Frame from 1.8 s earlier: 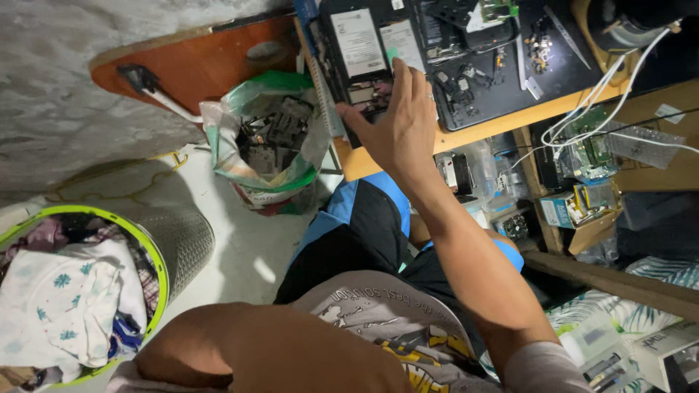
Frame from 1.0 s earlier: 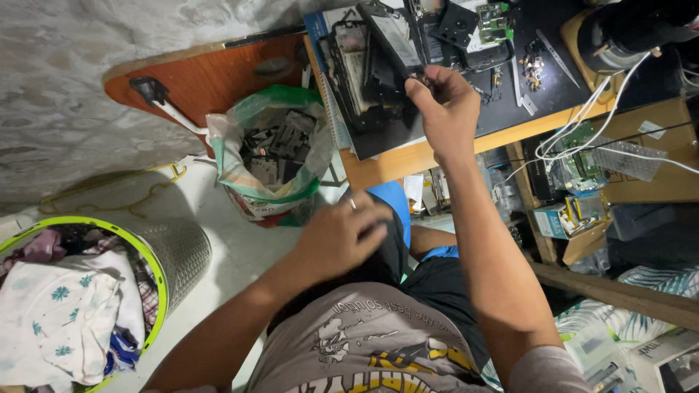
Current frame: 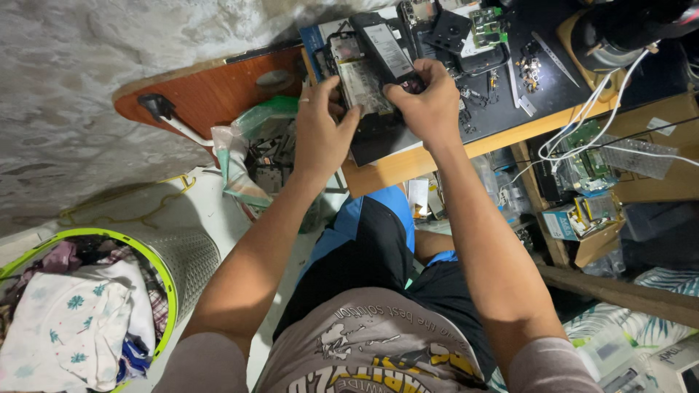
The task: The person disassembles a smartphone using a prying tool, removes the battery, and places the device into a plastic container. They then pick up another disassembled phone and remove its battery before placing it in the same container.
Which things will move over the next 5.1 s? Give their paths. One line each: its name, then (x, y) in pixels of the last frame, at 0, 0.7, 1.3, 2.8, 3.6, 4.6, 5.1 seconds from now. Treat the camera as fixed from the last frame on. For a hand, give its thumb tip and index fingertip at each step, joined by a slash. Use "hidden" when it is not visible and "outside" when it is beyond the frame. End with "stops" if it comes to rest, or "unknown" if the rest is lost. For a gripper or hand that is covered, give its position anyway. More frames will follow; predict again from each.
opened smartphone with silver inner frame: (359, 76) (368, 77) (340, 73) (446, 229) (435, 240) (409, 243) (410, 245)
black opened phone with white battery label: (388, 52) (382, 31) (378, 37) (355, 127) stops
silver phone battery with yellow edge: (363, 85) (372, 83) (343, 78) (438, 239) (427, 248) (402, 250) (403, 252)
small black phone speaker cover: hidden hidden hidden (426, 272) (415, 278) (390, 276) (390, 278)
left hand: (359, 108)/(340, 81) (364, 98)/(353, 89) (342, 97)/(310, 66) (432, 204)/(471, 230) (425, 212)/(460, 240) (402, 217)/(426, 239) (406, 217)/(429, 245)
right hand: (390, 89)/(415, 70) (399, 69)/(399, 61) (399, 74)/(399, 61) (458, 248)/(452, 252) (437, 255)/(445, 273) (414, 256)/(418, 271) (412, 258)/(417, 275)

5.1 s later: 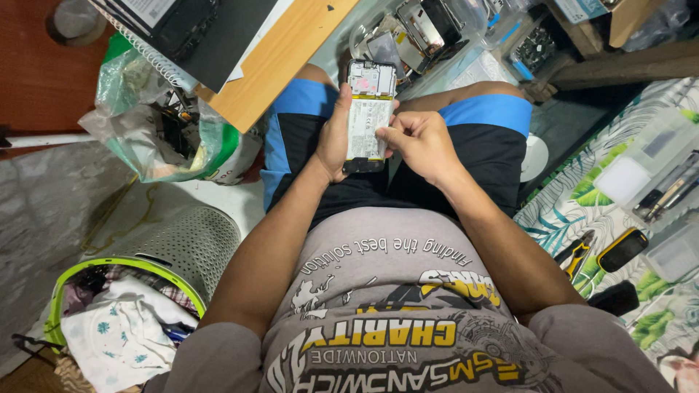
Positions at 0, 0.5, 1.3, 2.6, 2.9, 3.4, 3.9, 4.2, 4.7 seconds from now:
opened smartphone with silver inner frame: (369, 116) (372, 118) (372, 133) (376, 161) (375, 164) (377, 158) (380, 142) (370, 139) (373, 177)
silver phone battery with yellow edge: (368, 129) (371, 130) (370, 145) (376, 173) (375, 176) (376, 171) (380, 152) (371, 151) (373, 191)
small black phone speaker cover: (364, 166) (366, 167) (366, 178) (375, 206) (374, 210) (376, 205) (376, 187) (373, 185) hidden
left hand: (339, 86)/(395, 102) (345, 90)/(395, 103) (352, 97)/(399, 114) (354, 122)/(395, 142) (352, 126)/(394, 148) (353, 122)/(396, 147) (362, 98)/(407, 97) (346, 84)/(386, 81) (351, 120)/(392, 127)
right hand: (379, 130)/(394, 146) (385, 133)/(396, 146) (380, 144)/(390, 151) (389, 171)/(405, 185) (389, 175)/(405, 186) (392, 169)/(407, 182) (390, 149)/(409, 164) (380, 147)/(401, 161) (383, 187)/(403, 203)

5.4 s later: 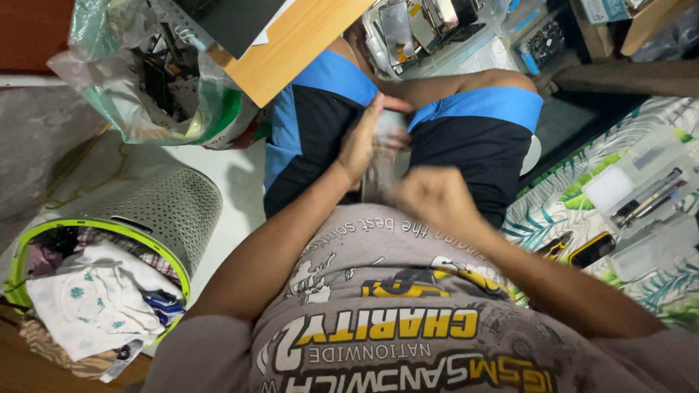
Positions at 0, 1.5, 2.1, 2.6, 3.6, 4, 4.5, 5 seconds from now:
opened smartphone with silver inner frame: (387, 156) (412, 133) (505, 93) (485, 67) (427, 70) (415, 78) (424, 77) (413, 64)
small black phone speaker cover: hidden (413, 186) (476, 153) (464, 129) (422, 129) (401, 133) (395, 126) (390, 120)
orange flex ribbon cable: hidden (424, 126) (516, 98) (497, 71) (442, 72) (426, 86) (437, 81) (422, 78)
left hand: (376, 97)/(405, 109) (384, 59)/(432, 58) (437, 82)/(438, 62) (428, 114)/(415, 84) (419, 92)/(427, 80) (407, 93)/(422, 71) (413, 67)/(434, 72) (386, 43)/(433, 54)
right hand: (389, 195)/(410, 213) (431, 147)/(421, 146) (512, 117)/(506, 116) (498, 88)/(491, 87) (453, 90)/(446, 88) (465, 78)/(467, 71) (217, 140)/(198, 112) (194, 132)/(175, 109)

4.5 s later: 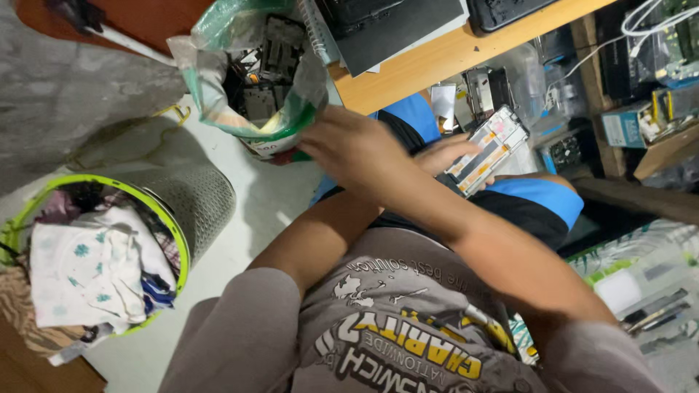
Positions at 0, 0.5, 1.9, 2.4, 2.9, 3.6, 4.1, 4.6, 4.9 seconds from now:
opened smartphone with silver inner frame: (485, 153) (480, 141) (480, 132) (476, 131) (476, 131) (481, 138) (479, 130) stops
small black phone speaker cover: (449, 186) (447, 179) (452, 174) (450, 173) (451, 173) (454, 176) (508, 191) hidden hidden
orange flex ribbon cable: (495, 159) (484, 154) (486, 144) (482, 143) (483, 141) (490, 147) (485, 143) stops
left hand: (479, 143)/(493, 151) (463, 119)/(498, 138) (462, 113)/(498, 126) (459, 112)/(496, 124) (459, 112)/(493, 124) (467, 122)/(494, 138) (460, 110)/(498, 126) stops
right hand: (318, 156)/(314, 131) (300, 145)/(294, 123) (489, 163)/(491, 158) (472, 187)/(489, 176) (463, 189)/(479, 173) (454, 187)/(472, 172) (485, 181)/(500, 181) (500, 184)/(501, 177) (478, 185)/(486, 178)

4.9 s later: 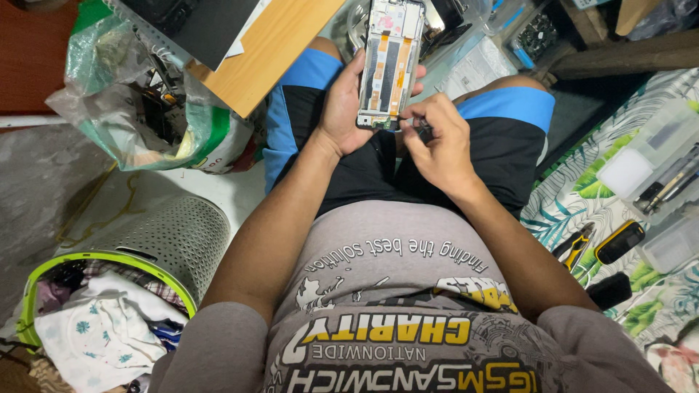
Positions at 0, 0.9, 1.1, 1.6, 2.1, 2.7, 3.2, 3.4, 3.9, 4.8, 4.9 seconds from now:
opened smartphone with silver inner frame: (391, 64) (398, 67) (400, 71) (403, 71) (399, 69) (407, 75) (397, 100) (396, 101) (390, 92) (388, 80) (386, 81)
small black phone speaker cover: hidden (397, 129) (397, 129) (397, 125) (423, 104) (454, 79) (427, 101) (416, 110) (444, 102) (429, 98) (431, 98)
orange flex ribbon cable: (401, 76) (407, 74) (411, 75) (415, 75) (411, 73) (415, 89) (409, 93) (406, 95) (400, 99) (400, 90) (398, 91)
left hand: (359, 51)/(407, 49) (371, 57)/(414, 60) (372, 58)/(415, 63) (380, 60)/(418, 68) (373, 56)/(413, 61) (382, 64)/(419, 66) (392, 66)/(416, 85) (388, 69)/(411, 89) (368, 57)/(409, 77) (365, 50)/(407, 66) (363, 50)/(405, 63)
right hand: (405, 126)/(409, 116) (382, 137)/(389, 123) (381, 138)/(389, 122) (382, 138)/(390, 124) (383, 139)/(393, 118) (426, 75)/(440, 75) (405, 107)/(414, 104) (408, 109)/(413, 110) (415, 96)/(422, 92) (407, 99)/(408, 106) (409, 96)/(410, 103)

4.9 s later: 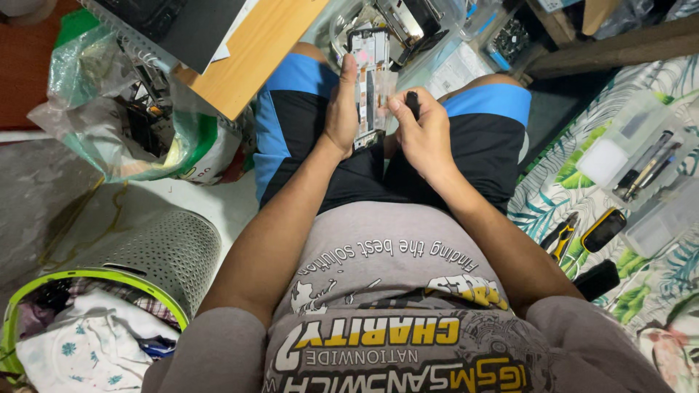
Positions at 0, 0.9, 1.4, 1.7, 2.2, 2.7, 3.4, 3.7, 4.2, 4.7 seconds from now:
opened smartphone with silver inner frame: (369, 88) (374, 92) (355, 86) (356, 86) (356, 89) (360, 90) (360, 89) (363, 92) (365, 97) (368, 115)
small black phone speaker cover: (413, 104) (412, 83) (432, 171) (441, 159) (404, 154) (374, 150) (406, 128) (421, 118) outside outside
orange flex ribbon cable: (381, 98) (385, 105) (385, 144) (390, 135) (378, 124) (373, 127) (379, 134) (415, 123) hidden hidden
left hand: (345, 60)/(387, 71) (372, 87)/(393, 86) (351, 76)/(378, 58) (351, 74)/(380, 57) (347, 73)/(380, 58) (351, 71)/(384, 65) (350, 73)/(387, 65) (354, 75)/(389, 71) (360, 75)/(393, 72) (364, 90)/(391, 90)
right hand: (392, 103)/(393, 109) (395, 76)/(395, 66) (414, 155)/(414, 151) (415, 141)/(418, 135) (375, 157)/(377, 138) (360, 157)/(364, 140) (390, 138)/(381, 111) (401, 107)/(401, 104) (696, 24)/(696, 34) outside

